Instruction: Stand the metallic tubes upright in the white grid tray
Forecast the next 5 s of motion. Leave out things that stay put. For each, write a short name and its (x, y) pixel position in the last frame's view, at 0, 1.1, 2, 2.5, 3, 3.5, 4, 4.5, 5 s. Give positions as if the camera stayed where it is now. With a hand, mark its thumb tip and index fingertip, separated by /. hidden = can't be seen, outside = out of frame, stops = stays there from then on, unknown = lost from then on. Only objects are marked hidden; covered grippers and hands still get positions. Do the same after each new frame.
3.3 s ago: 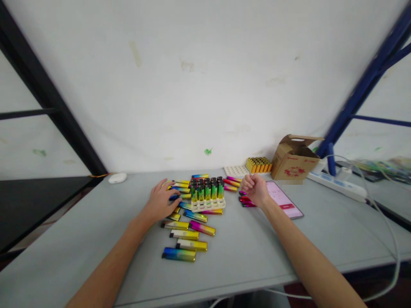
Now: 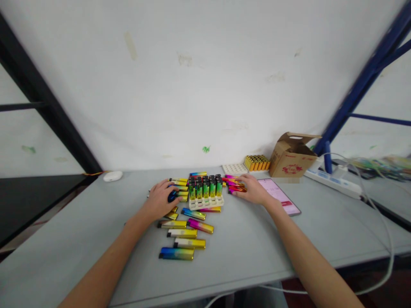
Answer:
magenta and gold metallic lighter: (235, 185) (228, 186) (242, 166) (241, 176) (243, 177) (241, 179) (244, 181) stops
right hand: (233, 192)/(234, 182) (226, 190)/(224, 190) (247, 164)/(239, 170) (237, 172)/(237, 176) (238, 170)/(237, 171) (242, 167)/(237, 179) (243, 171)/(246, 184) (239, 175)/(242, 184) (239, 174)/(242, 185)

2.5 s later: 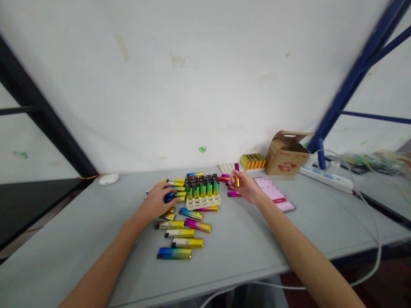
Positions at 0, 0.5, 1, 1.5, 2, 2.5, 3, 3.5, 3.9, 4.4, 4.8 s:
magenta and gold metallic lighter: (237, 175) (239, 176) (237, 178) (240, 180) (237, 180) (237, 181) (234, 178) (225, 185) (219, 192) stops
left hand: (179, 198)/(177, 194) (180, 198)/(177, 194) (180, 198)/(177, 193) (180, 198)/(177, 193) (179, 198)/(177, 192) (180, 198)/(177, 193) (180, 198)/(177, 193) (188, 203)/(184, 182) (191, 208)/(186, 180) stops
right hand: (233, 171)/(233, 175) (234, 169)/(233, 170) (238, 166)/(233, 178) (239, 170)/(242, 183) (235, 174)/(239, 183) (235, 173)/(238, 184) (235, 171)/(231, 176) (226, 185)/(223, 182) (220, 193)/(220, 187) (220, 190)/(219, 181) (236, 191)/(232, 190)

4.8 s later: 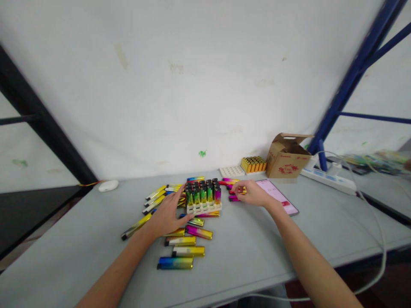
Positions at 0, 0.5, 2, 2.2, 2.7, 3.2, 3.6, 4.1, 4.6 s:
magenta and gold metallic lighter: (235, 198) (232, 193) (233, 184) (231, 186) (231, 182) (186, 193) (172, 188) (164, 185) (160, 191)
left hand: (191, 213)/(186, 186) (192, 214)/(187, 188) (191, 213)/(187, 189) (191, 214)/(186, 188) (184, 199)/(183, 185) (187, 200)/(188, 195) (179, 194)/(178, 190) (170, 183)/(170, 187) (154, 178)/(162, 194)
right hand: (237, 196)/(232, 194) (229, 197)/(229, 199) (237, 175)/(233, 182) (235, 176)/(228, 179) (229, 178)/(229, 174) (197, 191)/(189, 185) (236, 173)/(237, 182) (233, 176)/(236, 187) (231, 179)/(235, 189)

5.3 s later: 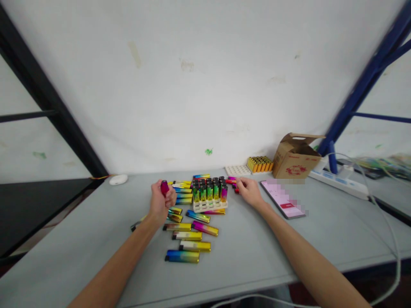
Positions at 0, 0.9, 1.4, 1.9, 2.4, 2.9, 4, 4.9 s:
magenta and gold metallic lighter: (165, 190) (166, 190) (169, 190) (171, 178) (188, 187) (206, 200) (217, 193) (216, 195)
left hand: (165, 179)/(166, 196) (165, 179)/(168, 195) (163, 176)/(172, 192) (173, 178)/(175, 176) (197, 192)/(194, 191) (209, 211)/(209, 203) (201, 206)/(191, 181) (200, 210)/(193, 188)
right hand: (236, 179)/(238, 190) (235, 179)/(234, 189) (236, 179)/(236, 190) (237, 176)/(238, 187) (230, 186)/(226, 179) (212, 202)/(209, 193) (221, 197)/(219, 191) (239, 184)/(235, 177)

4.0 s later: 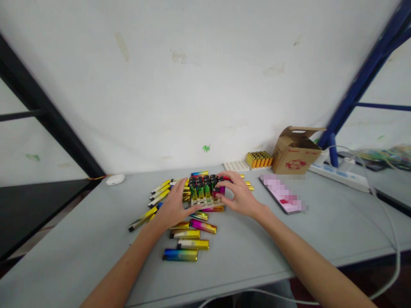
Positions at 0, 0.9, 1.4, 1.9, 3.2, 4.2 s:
magenta and gold metallic lighter: (236, 185) (236, 185) (232, 182) (232, 182) (245, 169) (223, 195)
left hand: (199, 204)/(189, 179) (198, 208)/(191, 186) (197, 209)/(192, 194) (198, 208)/(193, 193) (197, 208)/(193, 193) (209, 215)/(209, 202)
right hand: (218, 194)/(216, 189) (237, 181)/(233, 174) (230, 183)/(227, 176) (231, 183)/(227, 177) (238, 170)/(236, 169) (224, 205)/(222, 193)

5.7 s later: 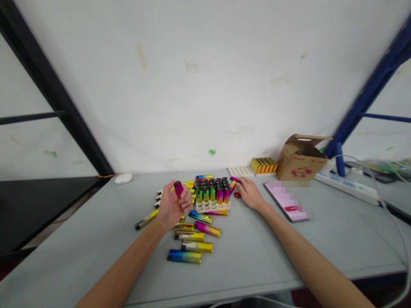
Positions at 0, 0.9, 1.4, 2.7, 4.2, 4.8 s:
magenta and gold metallic lighter: (180, 192) (189, 196) (190, 199) (200, 201) (213, 197) (212, 196)
left hand: (178, 179)/(181, 197) (192, 187)/(191, 198) (195, 191)/(193, 199) (209, 199)/(208, 199) (195, 194)/(195, 185) (197, 197)/(195, 186)
right hand: (237, 183)/(234, 179) (237, 183)/(234, 180) (237, 183)/(234, 180) (236, 181)/(230, 176) (217, 197)/(213, 193) (240, 180)/(236, 174)

